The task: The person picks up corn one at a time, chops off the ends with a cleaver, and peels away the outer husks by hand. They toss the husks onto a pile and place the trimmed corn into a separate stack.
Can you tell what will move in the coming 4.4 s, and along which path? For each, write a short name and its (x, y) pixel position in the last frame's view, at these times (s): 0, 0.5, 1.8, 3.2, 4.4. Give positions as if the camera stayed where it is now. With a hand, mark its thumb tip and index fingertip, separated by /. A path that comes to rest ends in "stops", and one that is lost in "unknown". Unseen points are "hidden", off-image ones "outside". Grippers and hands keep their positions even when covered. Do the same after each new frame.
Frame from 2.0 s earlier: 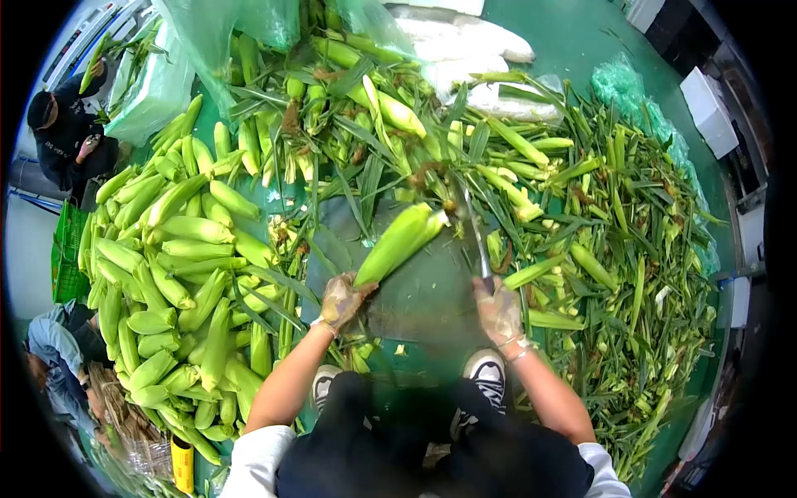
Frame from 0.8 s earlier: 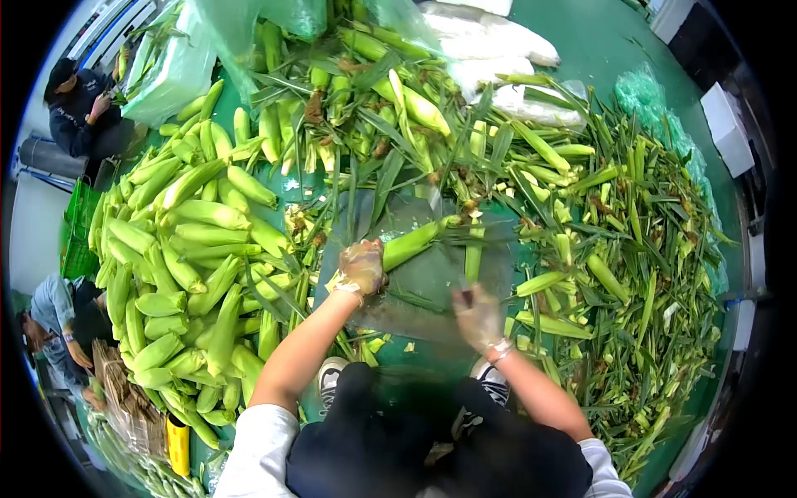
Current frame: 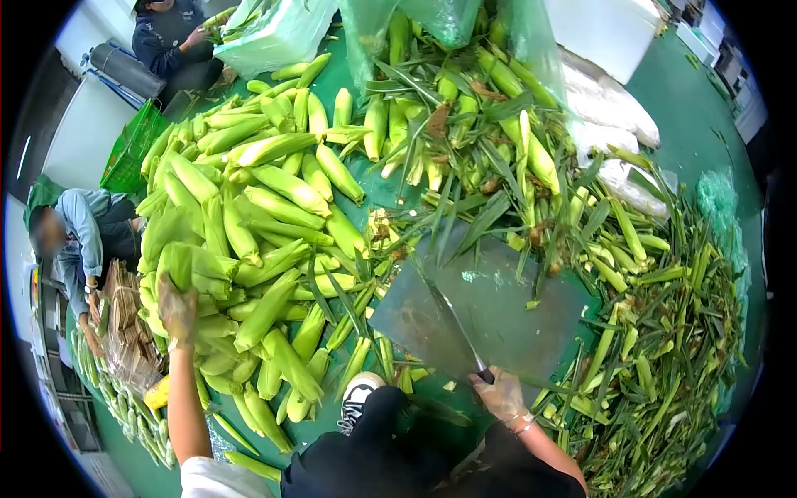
steel cleaver: (458, 326) (491, 349) (564, 343) (601, 348) (581, 332)
green ear of corn: (398, 128) (398, 128) (554, 336) (564, 334) (545, 327)
left hand: (192, 287)/(166, 269) (407, 153)/(403, 156) (535, 361)/(536, 331) (539, 360)/(543, 318) (510, 344)/(500, 322)
right hand: (473, 378)/(485, 380) (495, 394)/(508, 394) (550, 392)/(555, 396) (586, 386)/(583, 398) (567, 370)/(568, 375)

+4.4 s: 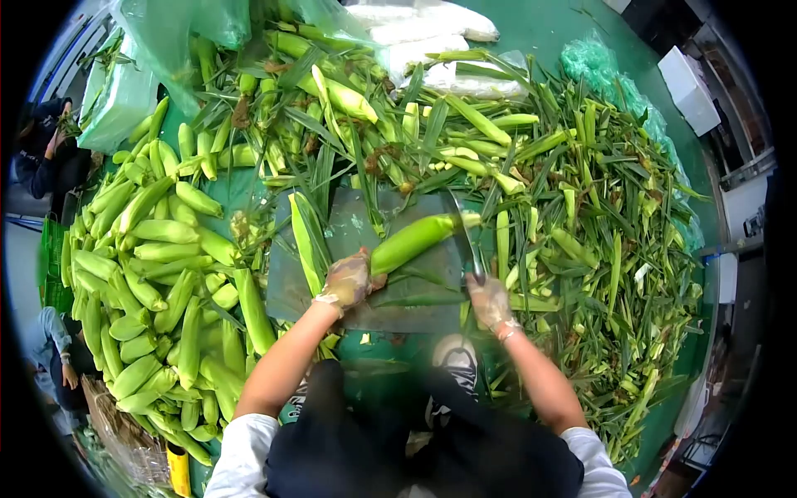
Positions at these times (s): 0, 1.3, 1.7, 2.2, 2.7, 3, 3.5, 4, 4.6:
steel cleaver: (466, 234) (483, 146) (461, 211) (447, 172) (487, 204) (380, 277) (462, 258) (423, 270) (372, 293)
green ear of corn: (408, 244) (136, 355) stops
green ear of corn: (309, 243) (358, 247) (316, 255) (352, 240) (217, 297) (79, 333) hidden hidden hidden
loose corn husk piece: hidden hidden hidden hidden hidden hidden hidden (306, 236) (327, 301)
green ear of corn: hidden hidden hidden hidden hidden hidden hidden (276, 172) (293, 181)
left hand: (384, 275)/(367, 259) (335, 293)/(329, 270) (332, 303)/(326, 290) (338, 253)/(337, 238) (258, 321)/(238, 295) (94, 352)/(88, 351) (272, 156)/(266, 146) (314, 270)/(307, 260) (296, 175)/(289, 178)
right hand: (470, 276)/(477, 280) (462, 257)/(474, 267) (469, 250)/(479, 260) (439, 262)/(451, 269) (476, 266)/(481, 277) (415, 325)/(427, 324) (475, 314)/(482, 321) (449, 331)/(463, 334) (407, 340)/(417, 334)

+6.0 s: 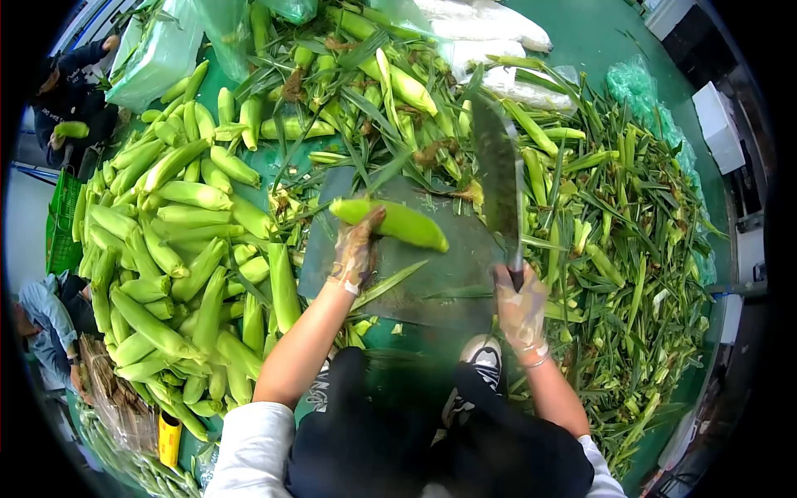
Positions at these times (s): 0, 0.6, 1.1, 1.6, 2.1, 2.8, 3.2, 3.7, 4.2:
steel cleaver: (498, 174) (504, 223) (474, 254) (522, 245) (439, 275) (492, 135) (486, 232) (467, 239) (355, 262)
green ear of corn: (392, 223) (303, 259) (88, 288) hidden hidden hidden hidden hidden hidden
green ear of corn: (250, 121) (250, 121) (250, 121) (248, 114) (400, 269) (389, 240) (390, 233) (385, 237) (87, 346)
slim green ear of corn: hidden hidden hidden hidden (359, 277) (313, 257) (313, 257) (313, 257) (299, 268)
left hand: (379, 219)/(376, 204) (317, 267)/(304, 243) (83, 220)/(78, 218) (261, 117)/(249, 126) (355, 295)/(366, 296) (375, 267)/(368, 241) (396, 265)/(372, 237) (363, 233)/(360, 226) (90, 282)/(75, 276)
right hand: (497, 270)/(506, 276) (492, 291)/(497, 302) (478, 297)/(484, 298) (531, 301)/(536, 308) (467, 331)/(483, 331) (484, 249)/(496, 257) (489, 279)/(497, 288) (467, 292)/(474, 303) (373, 305)/(381, 303)

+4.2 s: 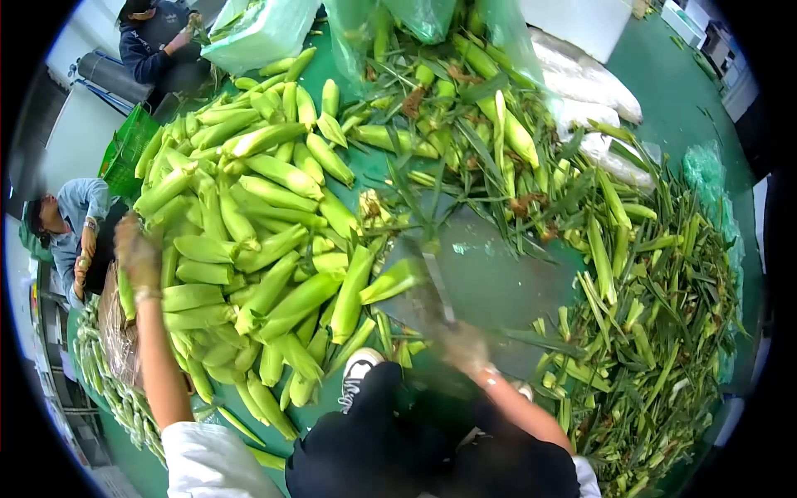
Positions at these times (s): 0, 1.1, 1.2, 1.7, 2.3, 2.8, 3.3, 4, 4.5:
steel cleaver: (433, 286) (593, 333) (575, 313) (550, 273) (569, 291) (638, 232) (551, 278) (665, 311) (503, 296)
slim green ear of corn: (392, 281) (624, 269) stops
green ear of corn: (396, 141) (417, 205) (464, 250) (487, 271) (472, 262) (486, 274) (470, 291) (276, 238) hidden
left hand: (153, 225)/(138, 213) (389, 228)/(378, 203) (431, 263)/(424, 241) (447, 288)/(440, 257) (432, 287)/(419, 274) (480, 288)/(473, 256) (460, 316)/(457, 291) (227, 248)/(232, 233) (326, 106)/(326, 93)
right hand: (439, 331)/(445, 330) (588, 385)/(591, 381) (568, 375)/(572, 373) (543, 321)/(547, 330) (559, 335)/(564, 339) (601, 317)/(603, 328) (540, 329)/(546, 336) (637, 325)/(655, 321) (514, 359)/(528, 356)

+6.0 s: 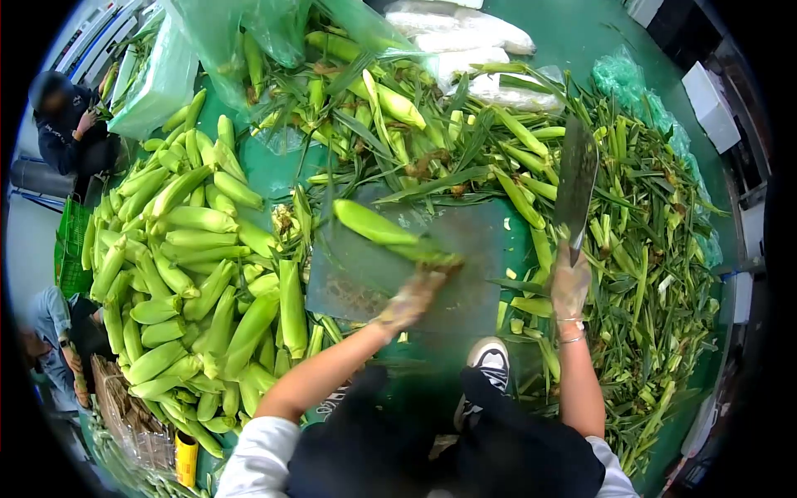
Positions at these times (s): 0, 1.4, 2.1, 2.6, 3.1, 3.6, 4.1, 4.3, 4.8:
steel cleaver: (575, 184) (470, 234) (470, 234) (470, 234) (470, 234) (470, 234) (462, 252) (440, 225) (446, 169)
green ear of corn: (384, 232) (376, 255) (373, 260) (148, 263) hidden hidden hidden hidden hidden
green ear of corn: hidden hidden hidden hidden hidden (344, 116) (350, 228) (347, 219) (373, 247)
left hand: (401, 270)/(423, 269) (375, 285)/(362, 259) (327, 238)/(337, 233) (131, 284)/(134, 270) (130, 290)/(129, 286) (352, 125)/(340, 131) (321, 292)/(316, 269) (329, 271)/(315, 252) (345, 287)/(338, 269)
right hand: (561, 246)/(560, 264) (384, 264)/(380, 276) (428, 292)/(419, 290) (465, 298)/(461, 294) (483, 303)/(494, 283) (502, 291)/(515, 279) (480, 314)/(489, 311) (461, 294)/(472, 290) (445, 246)/(453, 251)

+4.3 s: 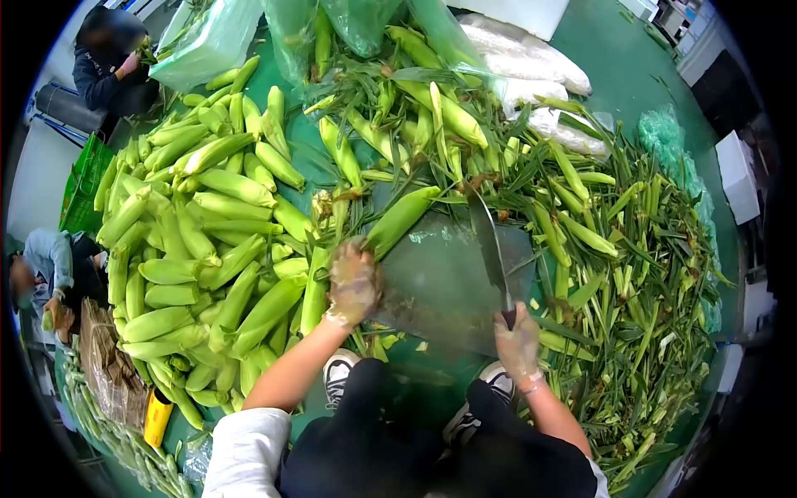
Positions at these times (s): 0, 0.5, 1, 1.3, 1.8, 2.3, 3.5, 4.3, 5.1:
steel cleaver: (488, 247) (506, 195) (503, 215) (494, 262) (518, 223) (536, 249) (440, 252) (459, 260) (466, 301)
green ear of corn: (398, 222) (418, 254) (437, 224) (434, 257) (440, 256) (421, 247) (443, 215) (415, 264) (105, 283)
left hand: (370, 269)/(360, 248) (383, 288)/(377, 269) (408, 277)/(400, 261) (403, 284)/(393, 267) (412, 293)/(395, 280) (469, 292)/(467, 282) (396, 229)/(403, 200) (396, 286)/(391, 255) (366, 162)/(346, 161)
right hand: (498, 316)/(509, 314) (497, 269)/(501, 275) (512, 284)/(523, 287) (505, 300)/(511, 307) (513, 285)/(522, 289) (537, 298)/(542, 309) (474, 307)/(487, 307) (484, 303)/(494, 307) (492, 346)/(501, 344)

